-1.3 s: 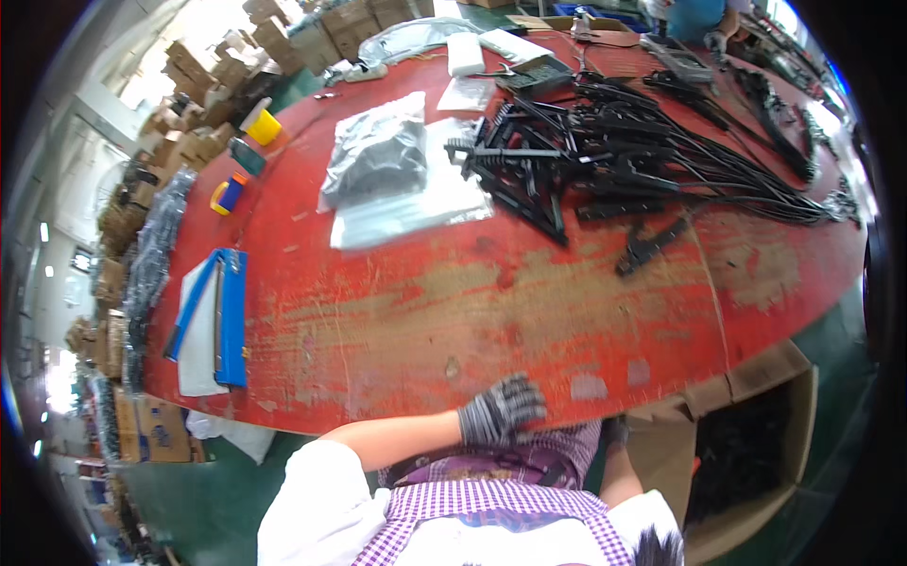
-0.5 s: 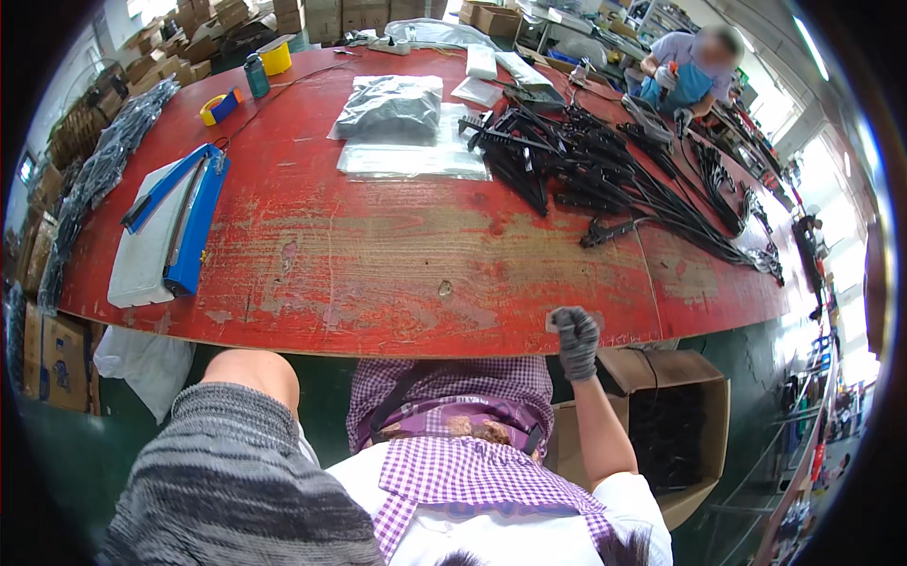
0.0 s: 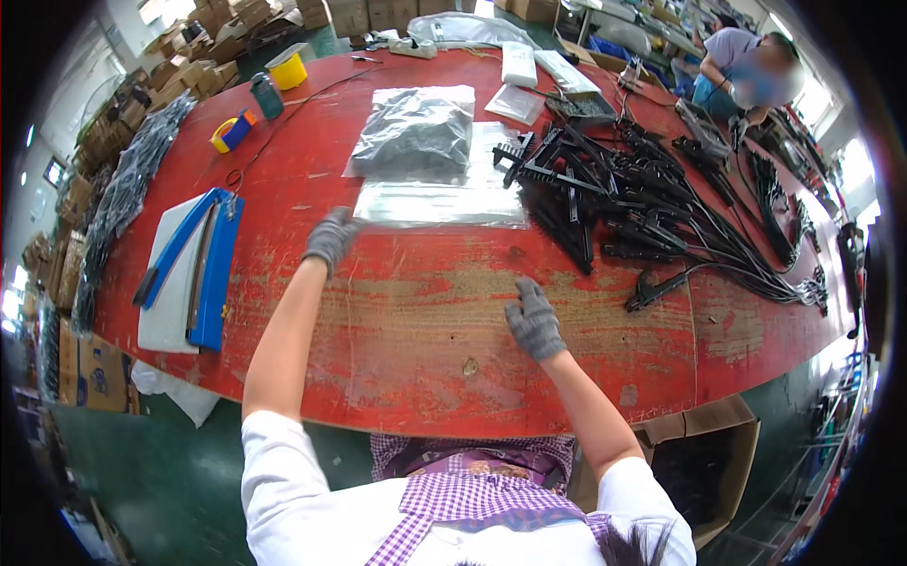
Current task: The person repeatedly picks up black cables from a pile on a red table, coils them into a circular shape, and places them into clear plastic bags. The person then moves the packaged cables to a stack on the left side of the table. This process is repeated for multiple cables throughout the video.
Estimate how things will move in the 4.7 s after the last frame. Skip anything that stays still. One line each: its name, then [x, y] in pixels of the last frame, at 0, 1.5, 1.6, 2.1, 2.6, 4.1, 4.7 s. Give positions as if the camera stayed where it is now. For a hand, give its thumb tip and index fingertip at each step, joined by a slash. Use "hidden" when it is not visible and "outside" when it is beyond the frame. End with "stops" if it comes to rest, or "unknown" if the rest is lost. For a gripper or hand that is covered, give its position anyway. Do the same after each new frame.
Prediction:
black cable with electrode clamp: [677, 280] [677, 280] [676, 283] [670, 297] [607, 366] [524, 329] [534, 243]
stack of clear plastic bags: [439, 201] [464, 222] [467, 224] [461, 217] stops
plastic bag with dark contents: [414, 134] [436, 140] [436, 138] [437, 130] [441, 132] [437, 141] [437, 141]
left hand: [361, 223]/[355, 219] [402, 210]/[385, 174] [403, 191]/[395, 164] [442, 172]/[446, 158] [467, 163]/[466, 154] [457, 261]/[450, 285] [534, 226]/[525, 210]
right hand: [509, 304]/[521, 284] [614, 288]/[613, 276] [645, 300]/[646, 285] [659, 301]/[657, 292] [560, 381]/[548, 372] [577, 284]/[583, 284] [542, 280]/[559, 271]

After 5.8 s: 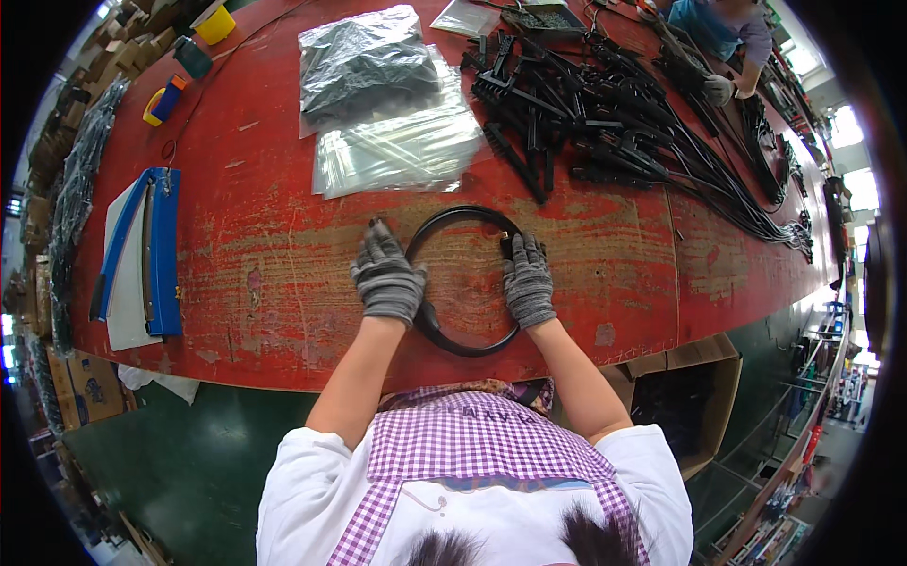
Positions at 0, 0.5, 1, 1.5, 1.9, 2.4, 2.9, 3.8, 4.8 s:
black cable with electrode clamp: [465, 280] [469, 290] [450, 308] [432, 313] stops
black wire brush hammer: [514, 161] [514, 161] [509, 165] [460, 294] [450, 302] [440, 312] stops
left hand: [425, 267]/[385, 223] [458, 284]/[442, 238] [440, 305]/[416, 263] [435, 243]/[401, 209] [421, 159]/[400, 153] [382, 182]/[385, 179] [388, 180]/[387, 185] [361, 205]/[358, 198] [391, 214]/[391, 202]
right hand: [508, 261]/[516, 235] [506, 279]/[511, 252] [523, 199]/[532, 183] [471, 346]/[475, 301] [460, 343]/[472, 299] [424, 172]/[419, 160] [426, 182]/[423, 174] [421, 192]/[398, 167] [398, 188]/[394, 171]

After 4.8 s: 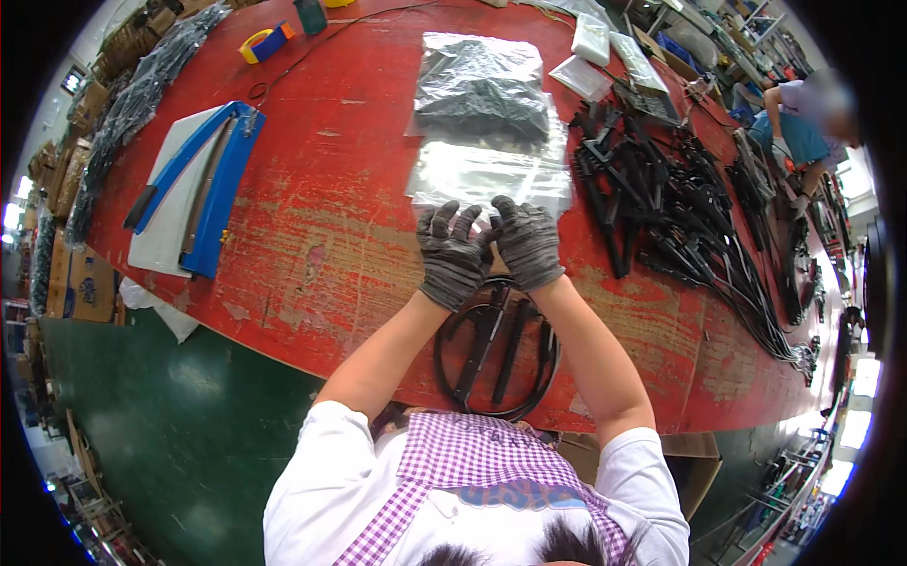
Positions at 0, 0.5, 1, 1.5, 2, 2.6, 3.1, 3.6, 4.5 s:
black cable with electrode clamp: [495, 351] [495, 351] [495, 351] [495, 351] [495, 351] [495, 351] [485, 353] [422, 392] [321, 81]
black wire brush hammer: [510, 351] [510, 351] [510, 351] [510, 351] [510, 351] [510, 351] [516, 378] [425, 438] hidden
clear plastic bag: [485, 191] [476, 202] [479, 200] [487, 222] [498, 308] [487, 293] [471, 332] [432, 346] [321, 83]
left hand: [478, 242]/[482, 232] [416, 236]/[420, 219] [470, 233]/[471, 223] [432, 230]/[436, 211] [415, 353]/[423, 338] [403, 330]/[401, 328] [423, 391]/[428, 380] [270, 317]/[290, 303] [342, 226]/[343, 223]
right hand: [493, 222]/[495, 204] [503, 222]/[505, 205] [499, 224]/[498, 209] [546, 251]/[547, 238] [526, 404]/[518, 379] [525, 383]/[515, 362] [512, 424]/[500, 412] [567, 327]/[542, 295] [477, 328]/[476, 322]

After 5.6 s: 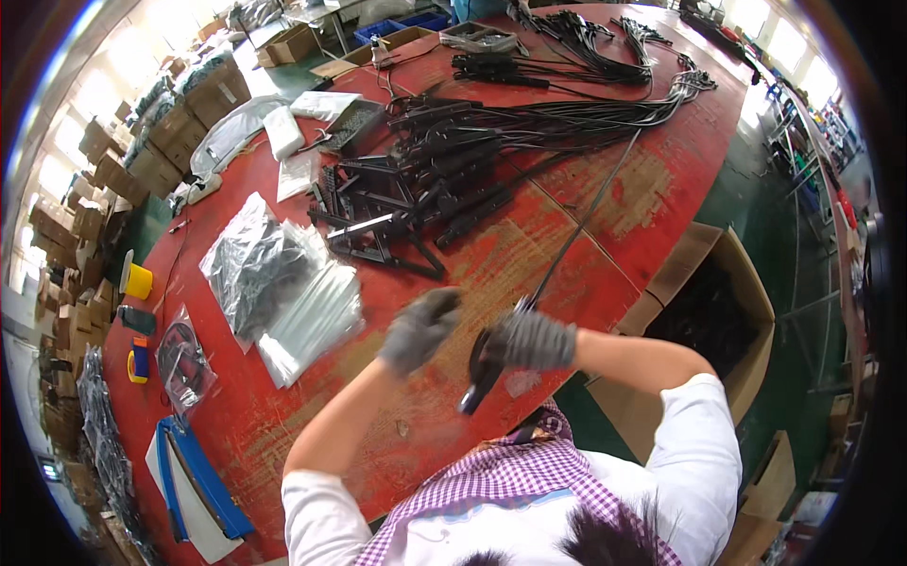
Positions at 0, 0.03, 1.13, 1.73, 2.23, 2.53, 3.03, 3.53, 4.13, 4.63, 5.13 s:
black cable with electrode clamp: [546, 283] [530, 305] [282, 366] [263, 439] [311, 393] [393, 391] [404, 404] [413, 416] [413, 414] [416, 415] [412, 424]
black wire brush hammer: hidden hidden hidden hidden hidden hidden hidden hidden [364, 252] [422, 397] [412, 420]
left hand: [444, 325]/[445, 310] [472, 319]/[473, 306] [204, 414]/[218, 420] [190, 432]/[210, 450] [277, 349]/[297, 368] [454, 428]/[434, 426] [372, 405]/[329, 394] [403, 419]/[368, 398] [405, 416]/[370, 399] [403, 416]/[369, 399] [385, 416]/[357, 405]
right hand: [508, 343]/[496, 336] [492, 367]/[480, 363] [483, 377]/[488, 366] [499, 313]/[501, 312] [351, 329]/[358, 344] [407, 326]/[403, 336] [421, 369]/[399, 354] [422, 353]/[407, 327] [388, 263]/[394, 253] [435, 432]/[457, 424] [358, 330]/[358, 323]

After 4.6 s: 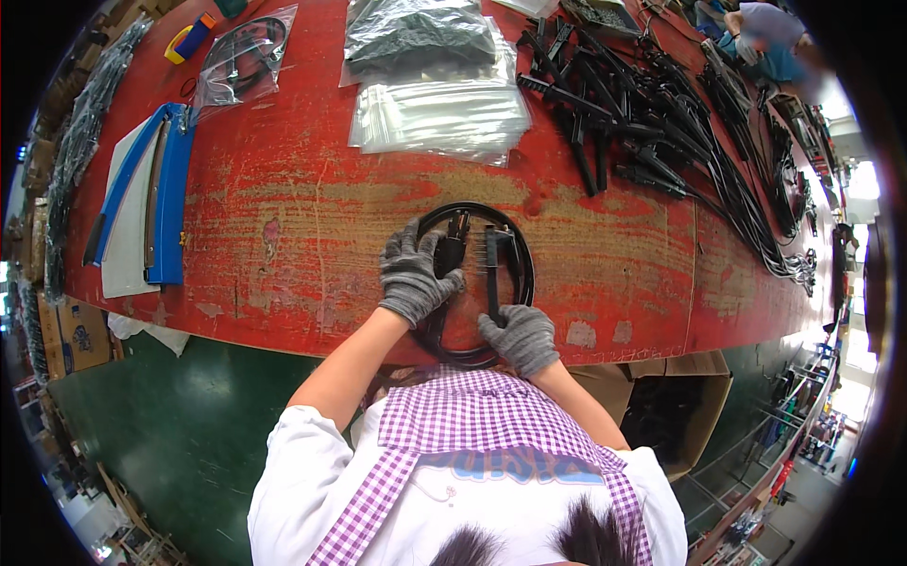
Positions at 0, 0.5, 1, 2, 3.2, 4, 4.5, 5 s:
black cable with electrode clamp: [469, 284] [463, 291] [459, 283] [459, 283] [459, 283] [410, 307] [268, 49] [325, 15]
black wire brush hammer: [492, 273] [470, 288] [470, 288] [470, 288] [470, 288] [436, 322] hidden hidden
clear plastic bag: hidden hidden [445, 125] [446, 130] [473, 160] [419, 282] [271, 51] [324, 19]
left hand: [456, 276]/[436, 233] [444, 263]/[423, 230] [407, 215]/[402, 207] [433, 173]/[430, 182] [404, 181]/[418, 153] [265, 290]/[280, 265] [190, 122]/[190, 123] [435, 270]/[442, 266]
right hand: [483, 317]/[501, 323] [493, 163]/[496, 158] [456, 123]/[461, 120] [470, 183]/[476, 173] [535, 211]/[527, 179] [563, 230]/[532, 201] [368, 80]/[364, 72] [557, 259]/[557, 249]

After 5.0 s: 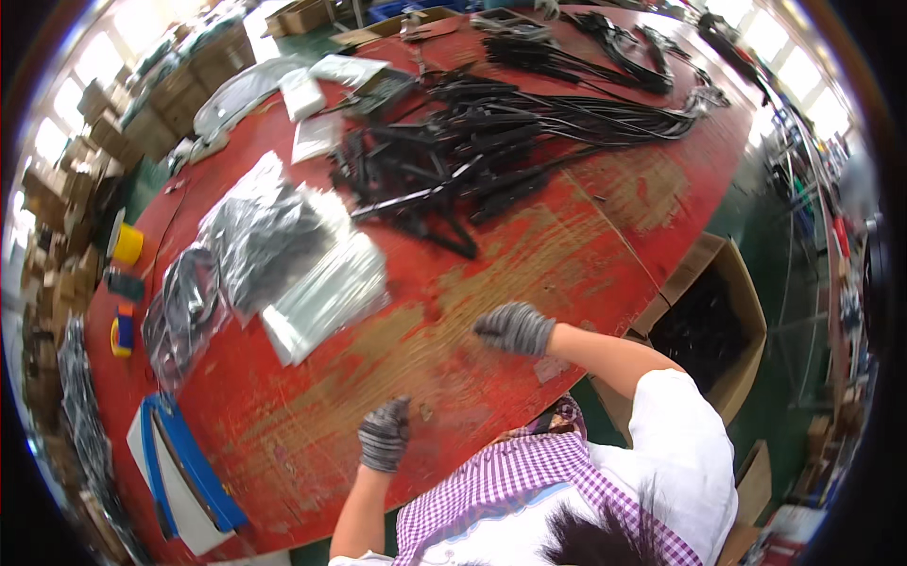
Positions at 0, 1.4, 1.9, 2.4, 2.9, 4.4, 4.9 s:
black cable with electrode clamp: hidden [554, 325] [460, 328] [412, 423] [269, 417] [432, 389] [429, 403]
left hand: [402, 410]/[405, 403] [531, 325]/[535, 320] [307, 423]/[309, 450] [387, 417]/[388, 436] [174, 451]/[199, 466] [402, 382]/[359, 363] [412, 403]/[375, 387]
right hand: [485, 333]/[481, 324] [470, 420]/[469, 416] [544, 286]/[548, 280] [476, 441]/[477, 422] [550, 254]/[552, 247] [452, 353]/[440, 329] [428, 313]/[422, 289]

